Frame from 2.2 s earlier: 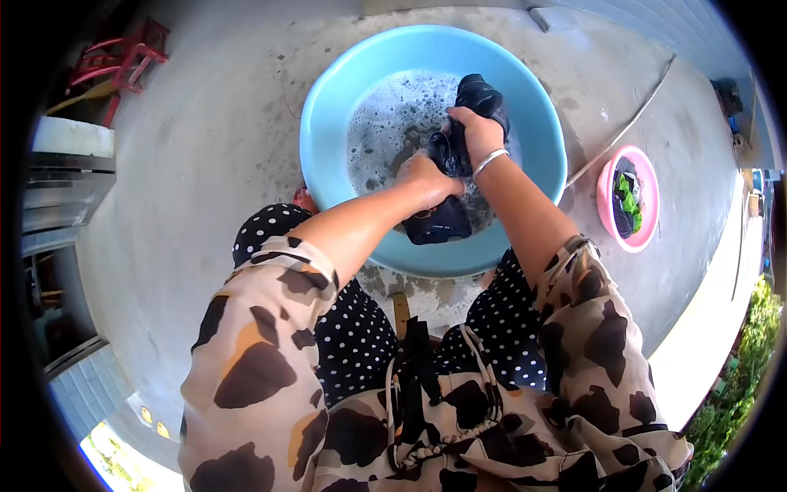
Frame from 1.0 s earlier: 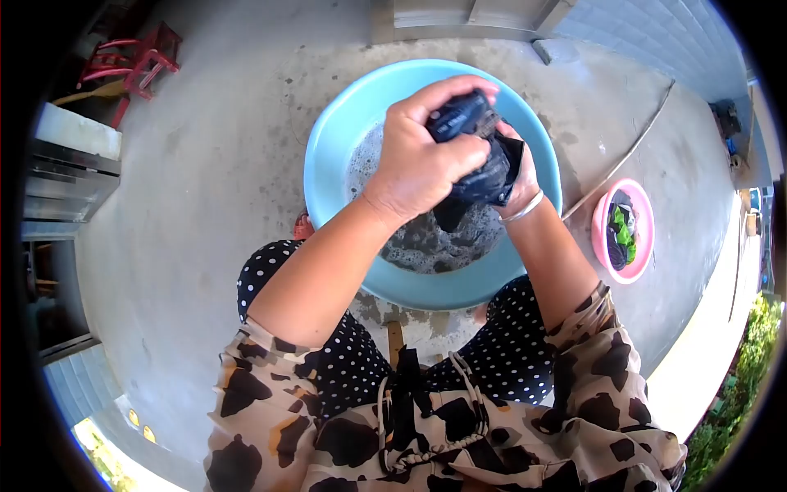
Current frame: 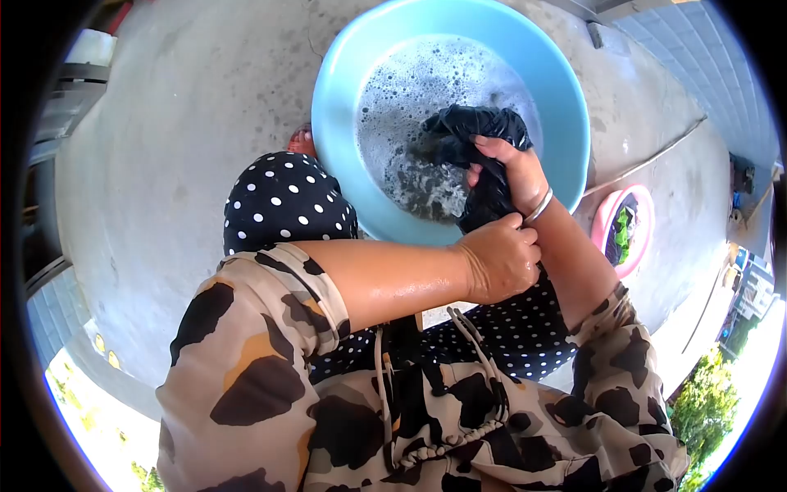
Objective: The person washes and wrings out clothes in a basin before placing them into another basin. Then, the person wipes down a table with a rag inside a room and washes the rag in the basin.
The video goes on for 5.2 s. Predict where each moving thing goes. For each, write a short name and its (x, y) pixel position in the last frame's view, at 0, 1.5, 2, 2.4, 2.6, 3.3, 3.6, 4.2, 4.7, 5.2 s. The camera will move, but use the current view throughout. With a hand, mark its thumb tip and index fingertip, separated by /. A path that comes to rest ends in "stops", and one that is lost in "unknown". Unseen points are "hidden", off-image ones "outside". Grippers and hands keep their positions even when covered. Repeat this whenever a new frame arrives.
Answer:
dark navy trousers: (482, 154) (444, 171) (458, 173) (501, 200) (511, 209) (467, 187) (465, 218) (437, 105) (409, 137) (417, 152)
left hand: (522, 277)/(514, 278) (529, 123)/(525, 148) (535, 87)/(540, 99) (534, 169)/(515, 166) (543, 190)/(514, 180) (547, 165)/(546, 190) (559, 170)/(553, 183) (518, 114)/(526, 109) (505, 152)/(518, 152) (535, 144)/(546, 140)
right hand: (482, 140)/(472, 138) (508, 121)/(502, 137) (561, 104)/(510, 51) (484, 91)/(483, 100) (504, 136)/(506, 132) (604, 74)/(523, 31) (509, 98)/(494, 86) (525, 93)/(506, 95) (511, 102)/(511, 136) (550, 79)/(513, 65)

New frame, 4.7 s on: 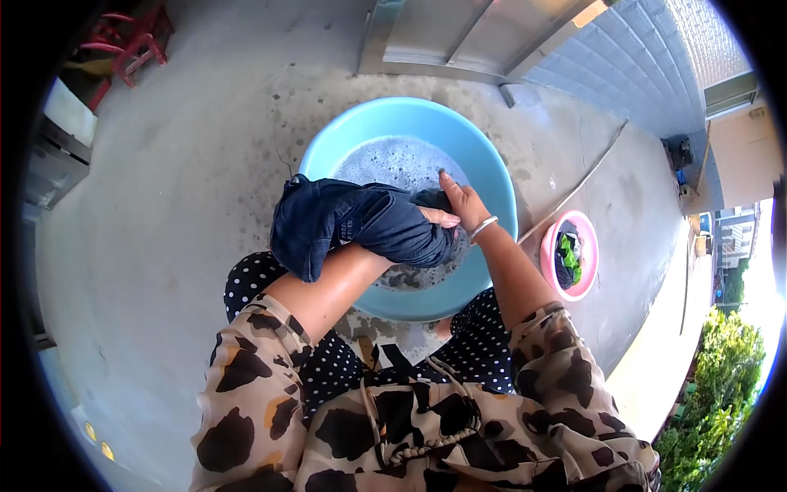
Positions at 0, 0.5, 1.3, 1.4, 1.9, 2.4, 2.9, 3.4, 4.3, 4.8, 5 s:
dark navy trousers: (375, 224) (383, 232) (396, 230) (401, 232) (393, 228) (399, 214) (384, 216) (411, 245) (408, 241) (389, 225) (397, 230)
left hand: (439, 220)/(449, 218) (454, 210)/(462, 205) (465, 220)/(471, 229) (472, 212)/(476, 221) (476, 229)/(473, 242) (461, 222)/(458, 228) (432, 175)/(425, 194) (462, 192)/(466, 191) (475, 215)/(466, 214) (469, 254)/(454, 238) (470, 246)/(452, 236)
right hand: (437, 185)/(443, 209) (458, 163)/(433, 161) (481, 188)/(463, 184) (492, 198)/(453, 200) (427, 184)/(427, 182) (448, 180)/(464, 166) (418, 228)/(427, 208) (511, 189)/(456, 162) (530, 201)/(475, 169) (440, 201)/(447, 195) (446, 208)/(452, 198)

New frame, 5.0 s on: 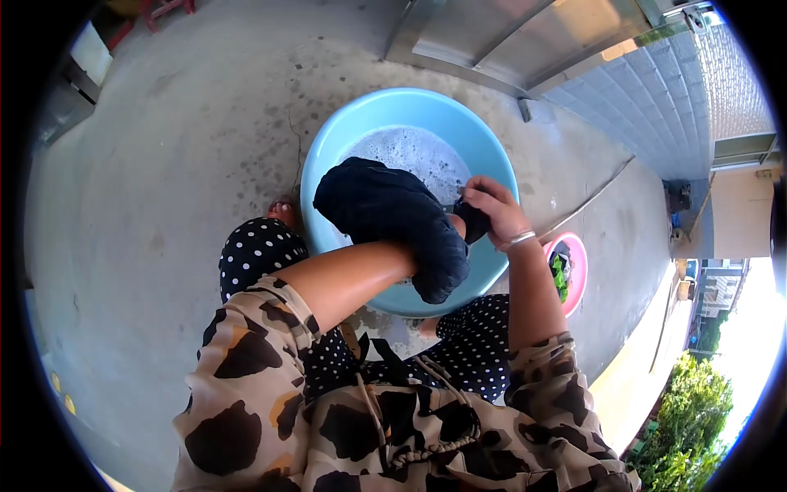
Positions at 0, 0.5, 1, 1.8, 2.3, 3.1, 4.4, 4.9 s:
dark navy trousers: (408, 219) (420, 220) (415, 219) (406, 203) (429, 231) (429, 251) (550, 202) (481, 155)
left hand: (479, 247)/(462, 235) (500, 251)/(484, 248) (478, 257)/(465, 237) (475, 258)/(468, 227) (483, 251)/(477, 230) (469, 257)/(469, 235) (463, 175)/(474, 171) (518, 236)/(525, 242)
right hand: (463, 205)/(470, 196) (556, 195)/(523, 153) (487, 169)/(470, 178) (487, 169)/(480, 170) (480, 182)/(473, 188) (430, 224)/(403, 226) (586, 174)/(561, 154) (527, 158)/(504, 152)

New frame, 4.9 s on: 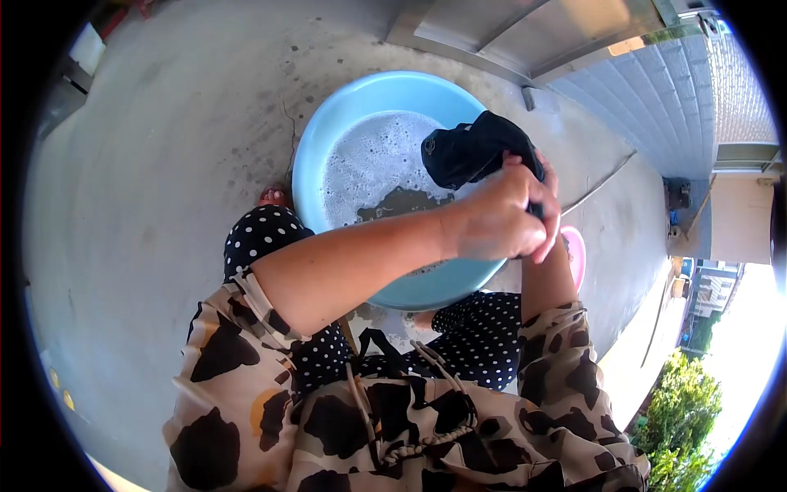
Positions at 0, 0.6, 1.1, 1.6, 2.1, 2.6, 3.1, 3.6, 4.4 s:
dark navy trousers: (489, 148) (451, 161) (469, 167) (444, 177) (426, 214) (473, 228) (435, 279) (452, 304) (409, 311)
left hand: (531, 245)/(538, 252) (484, 306)/(484, 306) (485, 303)/(484, 309) (492, 156)/(491, 170) (490, 170)/(498, 183) (494, 233)/(493, 226) (502, 169)/(501, 170) (504, 214)/(514, 222) (493, 197)/(480, 168)
right hand: (536, 152)/(512, 144) (475, 147)/(458, 139) (506, 162)/(488, 158) (514, 192)/(494, 174) (543, 185)/(514, 184) (535, 155)/(513, 137) (484, 223)/(484, 175) (532, 175)/(516, 145) (546, 186)/(523, 167)

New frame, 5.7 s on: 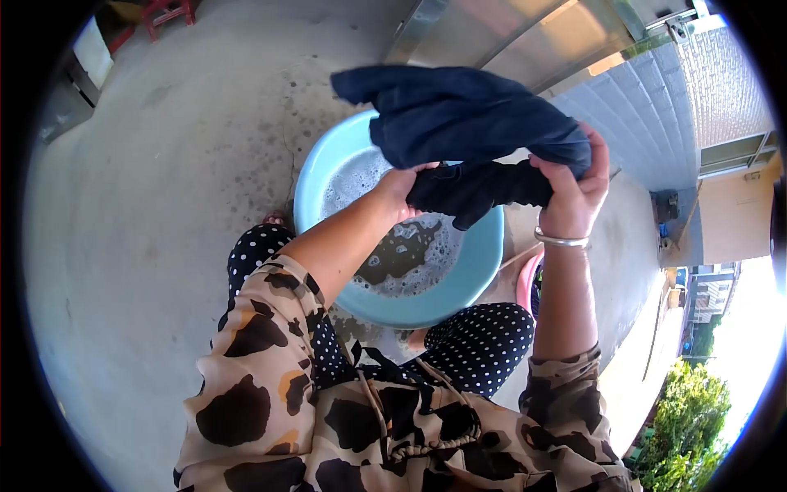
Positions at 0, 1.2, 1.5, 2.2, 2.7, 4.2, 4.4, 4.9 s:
dark navy trousers: (504, 135) (443, 170) (427, 177) (490, 173) (500, 191) (419, 193) (439, 187) (507, 195)
left hand: (433, 160)/(440, 169) (489, 309)/(483, 307) (468, 299)/(468, 298) (417, 123)/(456, 113) (430, 127)/(446, 131) (464, 301)/(467, 296) (447, 306)/(446, 306) (450, 201)/(447, 180)
right hand: (548, 156)/(574, 126) (456, 168)/(455, 163) (437, 173)/(437, 154) (585, 205)/(546, 175) (567, 191)/(557, 184) (420, 200)/(424, 187) (449, 195)/(452, 182) (561, 174)/(551, 177)

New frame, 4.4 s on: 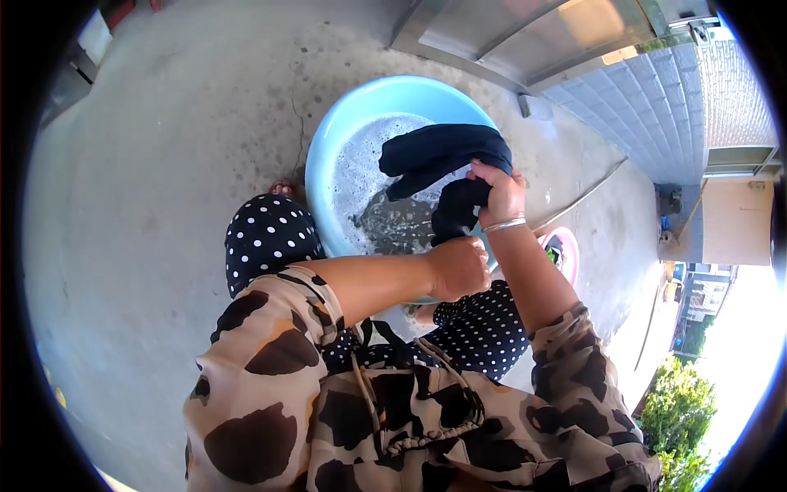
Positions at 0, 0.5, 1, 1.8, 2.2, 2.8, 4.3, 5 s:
dark navy trousers: (465, 160) (535, 174) (542, 163) (458, 265) (422, 255) (461, 278) (429, 290) (418, 224)
left hand: (466, 285)/(464, 284) (477, 175)/(473, 153) (491, 162)/(490, 202) (524, 230)/(521, 255) (506, 246)/(499, 165) (526, 195)/(538, 209) (531, 224)/(525, 179) (482, 154)/(471, 150)
right hand: (476, 169)/(478, 155) (589, 158)/(578, 159) (577, 145)/(570, 138) (558, 204)/(526, 173) (503, 190)/(514, 172) (558, 195)/(512, 153) (534, 157)/(508, 145) (480, 244)/(505, 197)

